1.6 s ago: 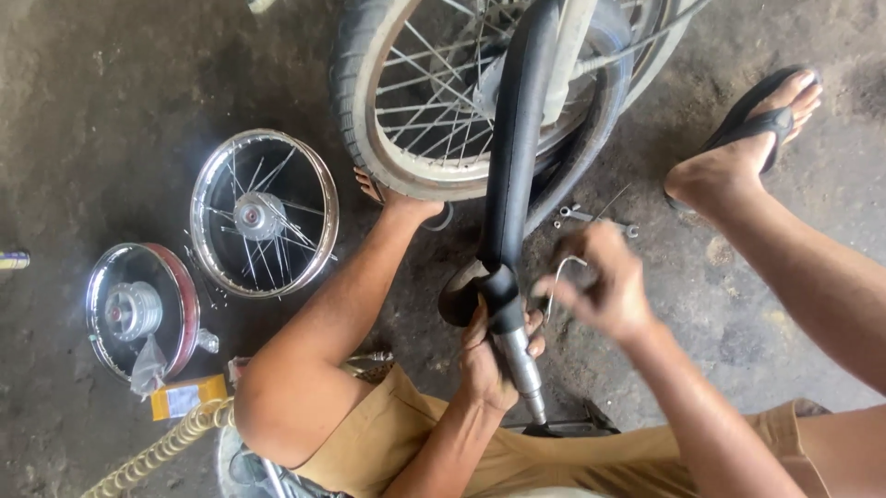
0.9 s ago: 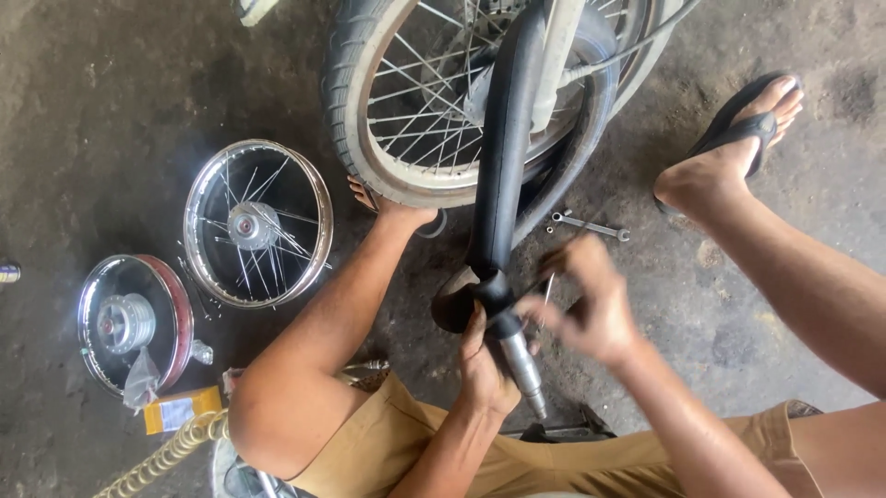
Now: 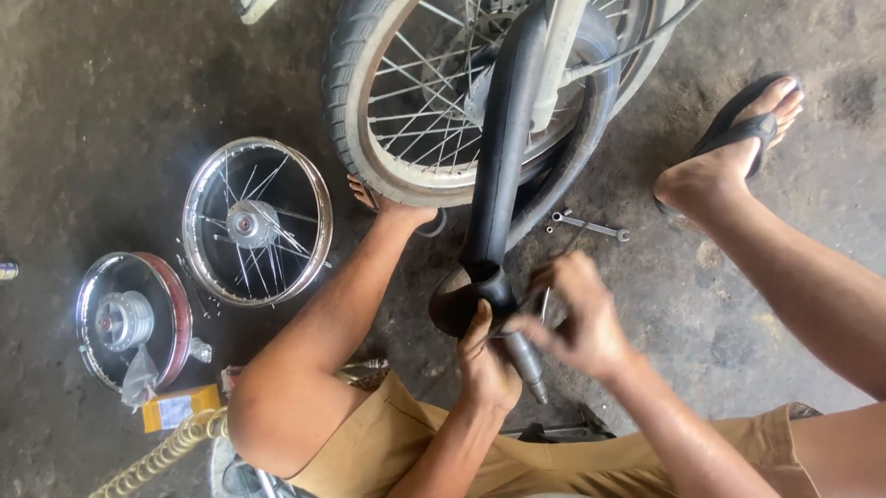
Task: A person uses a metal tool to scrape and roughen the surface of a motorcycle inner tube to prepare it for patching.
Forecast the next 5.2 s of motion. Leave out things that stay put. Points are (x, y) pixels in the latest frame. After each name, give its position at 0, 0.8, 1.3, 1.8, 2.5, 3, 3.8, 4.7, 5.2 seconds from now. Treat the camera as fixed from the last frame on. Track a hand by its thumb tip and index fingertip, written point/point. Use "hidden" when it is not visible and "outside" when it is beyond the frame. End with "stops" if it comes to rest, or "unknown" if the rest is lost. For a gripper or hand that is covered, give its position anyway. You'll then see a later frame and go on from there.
black rubber inner tube: (491, 212) (496, 211) (495, 210) (492, 210) (495, 213) (481, 216) (495, 224) (549, 219) (522, 216)
stepped cylindrical metal shaft: (523, 357) (527, 352) (526, 354) (526, 366) (529, 353) (515, 343) (512, 379) (482, 395) (482, 395)
flat metal scraping blade: (533, 293) (569, 253) (567, 260) (489, 355) (559, 275) (561, 245) (521, 349) stops
left hand: (483, 304)/(506, 294) (489, 306)/(500, 291) (484, 298)/(501, 299) (476, 293)/(503, 291) (480, 290)/(496, 294) (452, 296)/(480, 296) (445, 303)/(495, 299) (524, 339)/(514, 320) (512, 344)/(501, 346)
right hand: (505, 330)/(530, 298) (536, 279)/(568, 254) (527, 298)/(550, 274) (500, 347)/(522, 314) (528, 298)/(558, 268) (553, 263)/(575, 270) (539, 246)/(524, 256) (541, 226)/(539, 238) (502, 278)/(510, 277)

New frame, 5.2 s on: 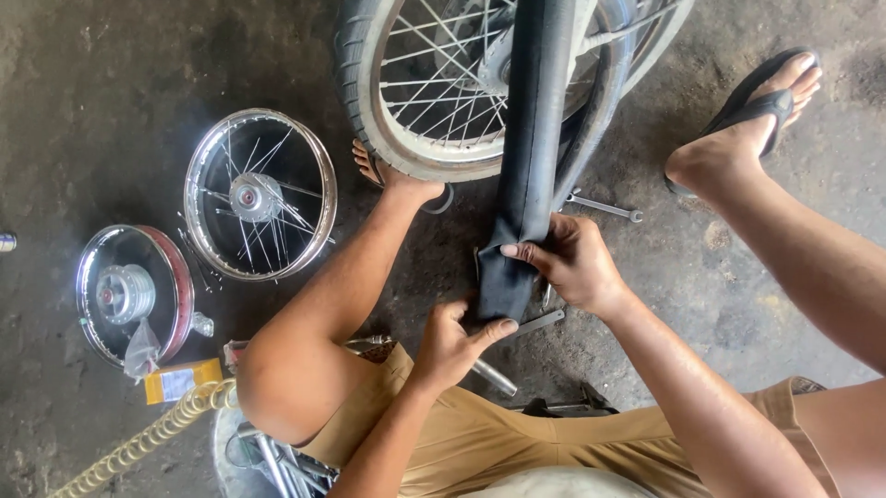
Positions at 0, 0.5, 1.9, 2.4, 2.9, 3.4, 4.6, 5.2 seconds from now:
black rubber inner tube: (526, 194) (503, 191) (480, 195) (494, 195) (491, 197) (498, 193) (517, 204) (518, 205)
stepped cylindrical metal shaft: (490, 375) (490, 375) (641, 368) (643, 294) (545, 340) (553, 281) (536, 311) (540, 317)
left hand: (514, 324)/(502, 326) (487, 314)/(476, 308) (489, 315)/(486, 308) (487, 316)/(479, 305) (485, 318)/(475, 307) (496, 317)/(480, 310) (518, 322)/(491, 320) (528, 324)/(500, 306)
right hand: (505, 256)/(512, 256) (515, 356)/(523, 351) (629, 357)/(635, 381) (627, 309)/(648, 260) (622, 333)/(544, 332) (563, 316)/(542, 247) (517, 280)/(529, 309) (528, 288)/(531, 320)

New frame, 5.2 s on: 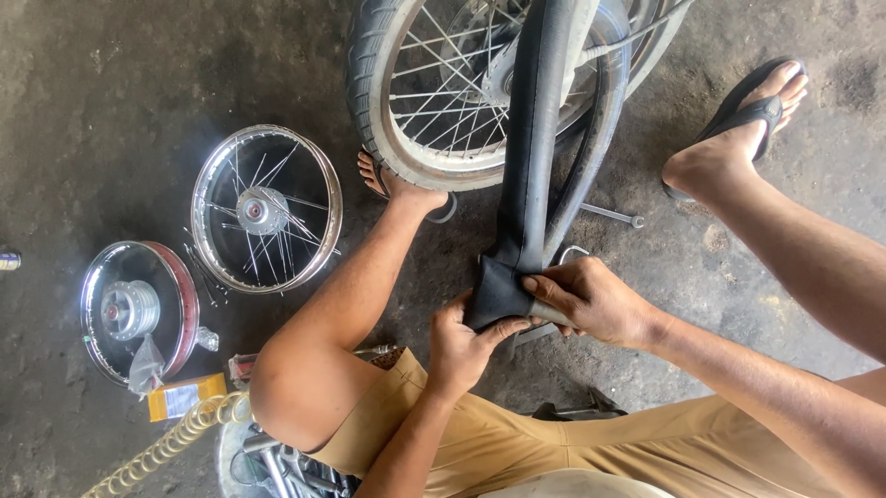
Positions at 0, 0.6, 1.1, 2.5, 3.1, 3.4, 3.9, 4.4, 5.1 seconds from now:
black rubber inner tube: (525, 205) (534, 179) (531, 170) (502, 168) (478, 177) (472, 175) (469, 167) (475, 168) (476, 154)
stepped cylindrical metal shaft: (548, 311) (571, 302) (586, 290) (556, 294) (513, 309) (505, 305) (498, 305) stops
flat metal scraping blade: (529, 336) (529, 336) (529, 336) hidden hidden (556, 332) (610, 291) (513, 204) (494, 227)
left hand: (536, 320)/(508, 303) (542, 295)/(554, 264) (552, 261)/(545, 263) (501, 264)/(527, 248) (469, 247)/(488, 247) (458, 243)/(481, 247) (456, 248)/(474, 245) (458, 249)/(488, 253) (453, 246)/(481, 259)
right hand: (535, 285)/(538, 315) (563, 290)/(568, 187) (567, 304)/(568, 240) (520, 295)/(538, 265) (526, 334)/(518, 325) (536, 340)/(531, 334) (647, 298)/(652, 301) (535, 257)/(522, 257) (521, 275)/(511, 269)

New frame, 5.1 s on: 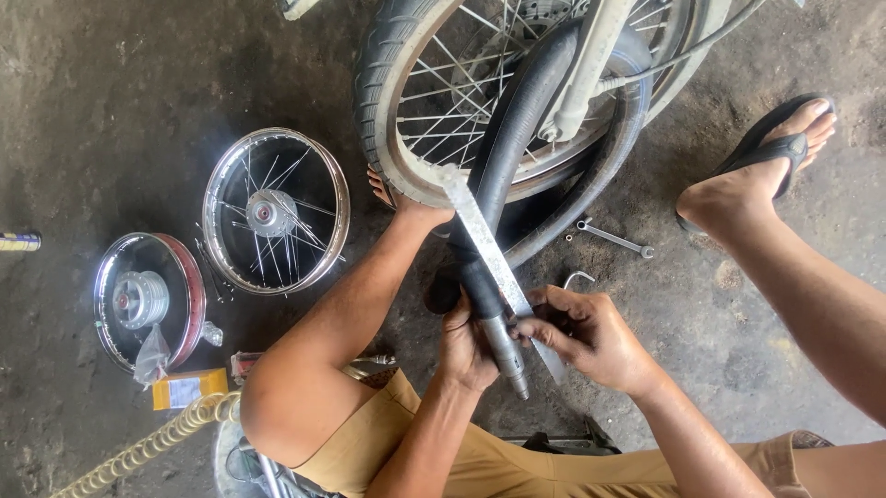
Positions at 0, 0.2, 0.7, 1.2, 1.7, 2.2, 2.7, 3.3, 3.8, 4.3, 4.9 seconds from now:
black rubber inner tube: (487, 187) (483, 206) (477, 209) (480, 209) (489, 210) stops
stepped cylindrical metal shaft: (501, 346) (502, 347) (503, 348) (503, 348) (509, 359) (513, 358) (513, 363) (515, 360) (518, 361) (524, 353) (528, 351)
flat metal scraping blade: (500, 271) (543, 251) (518, 256) (522, 252) (523, 312) (494, 341) (475, 386) (498, 340) (470, 378) (494, 335) (516, 319)
left hand: (458, 280)/(487, 295) (462, 282)/(491, 289) (459, 280)/(493, 285) (461, 284)/(492, 290) (467, 287)/(491, 294) (467, 293)/(496, 295) (472, 297)/(495, 300) (473, 298)/(498, 299) (477, 295)/(507, 293) (479, 292)/(505, 286) (483, 295)/(504, 294)
right hand: (524, 326)/(515, 317) (538, 309)/(519, 313) (532, 308)/(537, 333) (537, 303)/(536, 320) (561, 282)/(550, 268) (530, 298)/(539, 282) (514, 317)/(528, 298) (517, 314)/(532, 291) (511, 324)/(526, 302) (539, 298)/(556, 282) (538, 301)/(556, 285)

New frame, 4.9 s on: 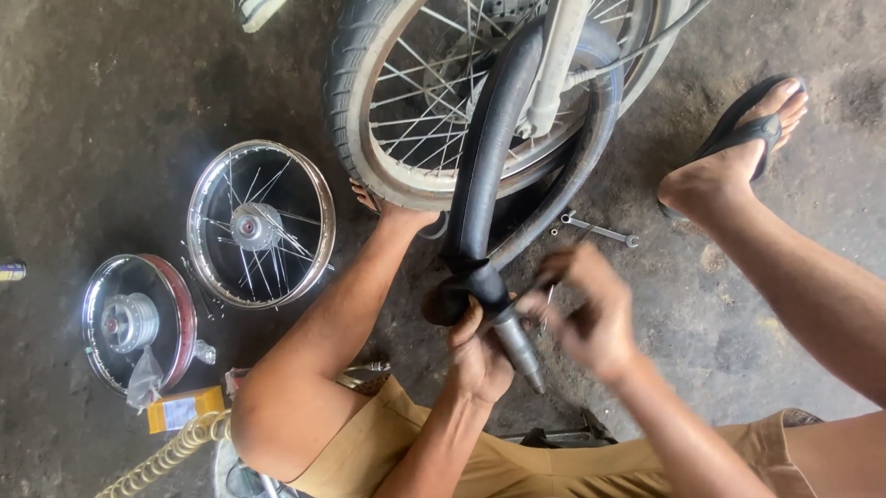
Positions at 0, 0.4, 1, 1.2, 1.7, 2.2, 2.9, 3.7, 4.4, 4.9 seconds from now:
stepped cylindrical metal shaft: (516, 346) (522, 356) (527, 351) (528, 356) (529, 346) (531, 347) (530, 349) (520, 356) (510, 363) (510, 365)
flat metal scraping blade: (498, 315) (473, 370) (493, 339) (474, 362) (507, 305) (520, 302) (507, 298) (501, 317) (494, 323) (496, 315)
left hand: (470, 293)/(490, 290) (477, 292)/(499, 294) (490, 294)/(495, 290) (488, 296)/(495, 291) (488, 289)/(498, 283) (488, 284)/(502, 286) (488, 288)/(497, 286) (472, 292)/(497, 288) (470, 298)/(492, 297) (470, 302)/(499, 297)
right hand: (519, 296)/(536, 279) (507, 318)/(522, 297) (516, 312)/(532, 293) (512, 312)/(528, 296) (532, 288)/(548, 271) (517, 306)/(534, 289) (530, 279)/(548, 263) (526, 292)/(542, 276) (515, 297)/(534, 284) (523, 288)/(539, 274)

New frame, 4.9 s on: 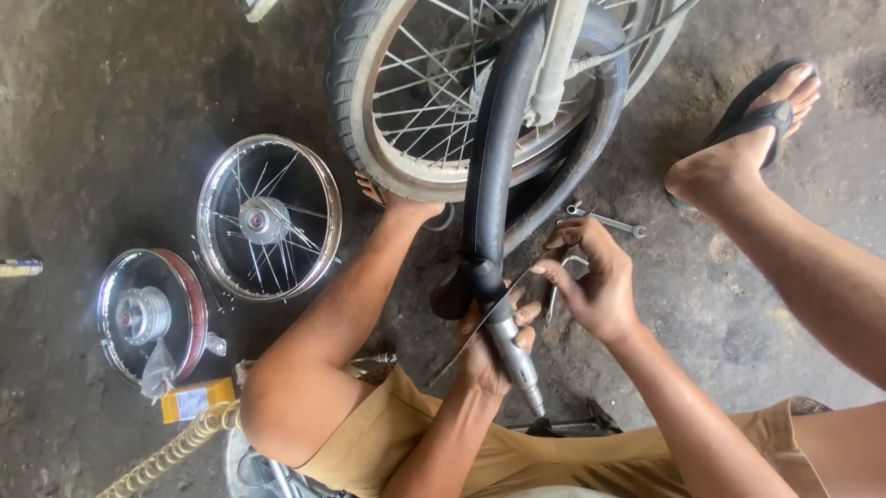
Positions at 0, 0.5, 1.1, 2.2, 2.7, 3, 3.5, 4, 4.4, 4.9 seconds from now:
stepped cylindrical metal shaft: (514, 356) (516, 364) (515, 358) (515, 348) (509, 347) (508, 347) (509, 346) (508, 347) (511, 343) (509, 324)
flat metal scraping blade: (498, 304) (487, 345) (496, 316) (501, 271) (533, 203) (522, 210) (517, 216) (536, 211) (557, 227) (509, 271)
left hand: (473, 294)/(501, 288) (477, 292)/(501, 295) (475, 293)/(502, 291) (478, 288)/(496, 292) (465, 284)/(487, 292) (463, 284)/(487, 290) (463, 284)/(487, 289) (461, 285)/(484, 288) (461, 280)/(483, 289) (471, 294)/(504, 280)
right hand: (525, 277)/(541, 263) (501, 309)/(519, 287) (512, 299)/(529, 278) (544, 249)/(565, 239) (553, 261)/(553, 276) (546, 270)/(544, 283) (543, 282)/(544, 288) (537, 284)/(538, 281) (534, 286)/(538, 306) (492, 342)/(519, 274)

